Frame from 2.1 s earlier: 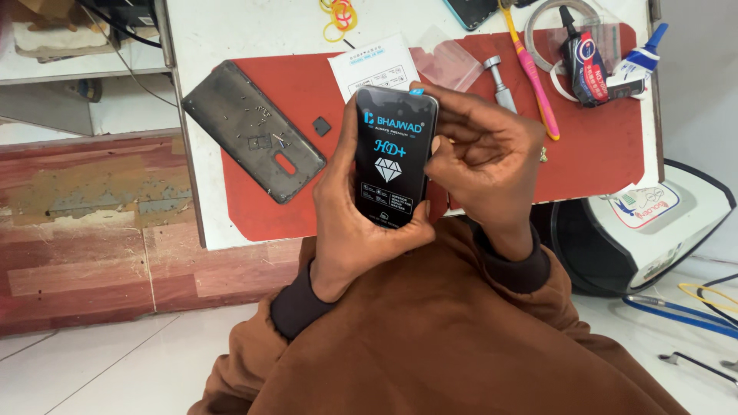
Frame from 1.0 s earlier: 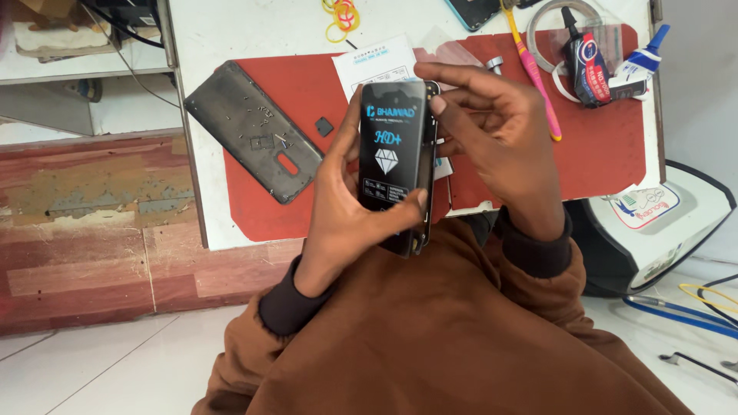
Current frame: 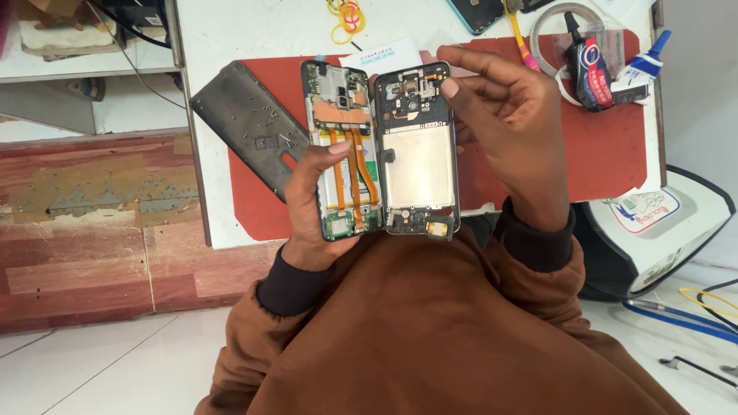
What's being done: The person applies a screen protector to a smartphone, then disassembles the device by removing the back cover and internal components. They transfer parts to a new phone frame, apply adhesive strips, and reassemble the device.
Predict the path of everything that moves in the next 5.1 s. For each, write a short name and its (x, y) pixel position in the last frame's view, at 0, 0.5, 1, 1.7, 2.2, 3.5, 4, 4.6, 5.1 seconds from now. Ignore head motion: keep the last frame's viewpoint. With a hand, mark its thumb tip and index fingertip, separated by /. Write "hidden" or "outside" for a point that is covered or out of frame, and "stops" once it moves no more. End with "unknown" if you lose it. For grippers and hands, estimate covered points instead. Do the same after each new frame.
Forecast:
smartphone screen and circuit board assembly: (344, 151) (255, 139) (214, 136) (235, 142) (338, 185) (384, 198) (388, 193) (400, 202) (373, 196)
black phone frame with metal plate: (416, 151) (476, 126) (401, 152) (346, 150) stops
small black phone component: (389, 156) (448, 125) (374, 156) (333, 158) (440, 119) (384, 124) hidden hidden hidden
black speaker module: (421, 222) (470, 192) (407, 217) (361, 218) hidden hidden hidden hidden hidden
left hand: (338, 146)/(365, 114) (245, 163)/(262, 49) (202, 161)/(215, 55) (222, 165)/(234, 51) (329, 216)/(336, 88) (384, 216)/(389, 119) (385, 198)/(387, 116) (393, 173)/(392, 114) (360, 154)/(350, 88)
right hand: (447, 87)/(443, 51) (516, 67)/(513, 38) (425, 97)/(421, 60) (343, 175)/(338, 156) (442, 122)/(443, 99) (389, 141)/(396, 118) (391, 148)/(386, 121) (402, 135)/(410, 88) (441, 172)/(429, 144)

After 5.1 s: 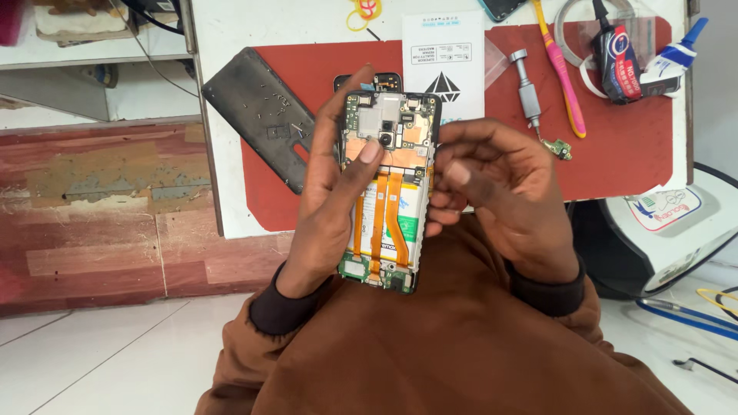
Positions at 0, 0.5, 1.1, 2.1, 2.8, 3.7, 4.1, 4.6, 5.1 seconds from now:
smartphone screen and circuit board assembly: (386, 190) (389, 193) (389, 191) (393, 197) (401, 200) (394, 192) stops
left hand: (373, 147)/(363, 78) (377, 150)/(362, 72) (378, 155)/(360, 86) (383, 154)/(374, 85) (391, 168)/(379, 99) (385, 157)/(372, 91) stops
right hand: (457, 167)/(444, 137) (446, 189)/(432, 151) (444, 187)/(439, 153) (452, 193)/(443, 154) (454, 201)/(453, 171) (448, 206)/(444, 157) (445, 208)/(442, 161) stops

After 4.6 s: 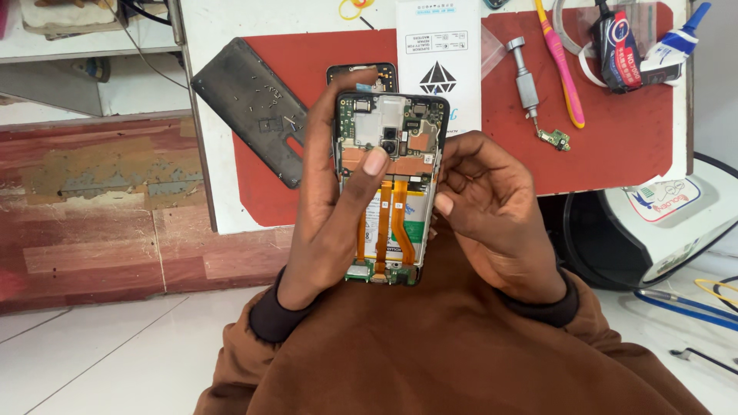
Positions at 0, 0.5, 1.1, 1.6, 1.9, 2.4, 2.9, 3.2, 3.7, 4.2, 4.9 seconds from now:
smartphone screen and circuit board assembly: (389, 188) (386, 186) (390, 193) (393, 194) (396, 197) (289, 152) (256, 143) (251, 141) (213, 143) (233, 147) (321, 116)
black speaker module: hidden hidden hidden hidden hidden (371, 203) (371, 203) (371, 203) (364, 201) (362, 203) (437, 166)
left hand: (376, 155)/(359, 92) (375, 151)/(359, 88) (376, 151)/(369, 82) (384, 160)/(370, 94) (386, 162)/(372, 94) (268, 125)/(233, 50) (190, 106)/(201, 59) (200, 104)/(192, 59) (168, 99)/(170, 69) (191, 99)/(199, 68) (294, 109)/(254, 71)
right hand: (439, 201)/(437, 158) (441, 199)/(435, 159) (453, 200)/(441, 163) (452, 199)/(450, 171) (447, 198)/(453, 179) (441, 132)/(449, 108) (393, 221)/(394, 182) (387, 219)/(381, 187) (392, 209)/(385, 187) (407, 219)/(392, 202) (428, 186)/(423, 167)

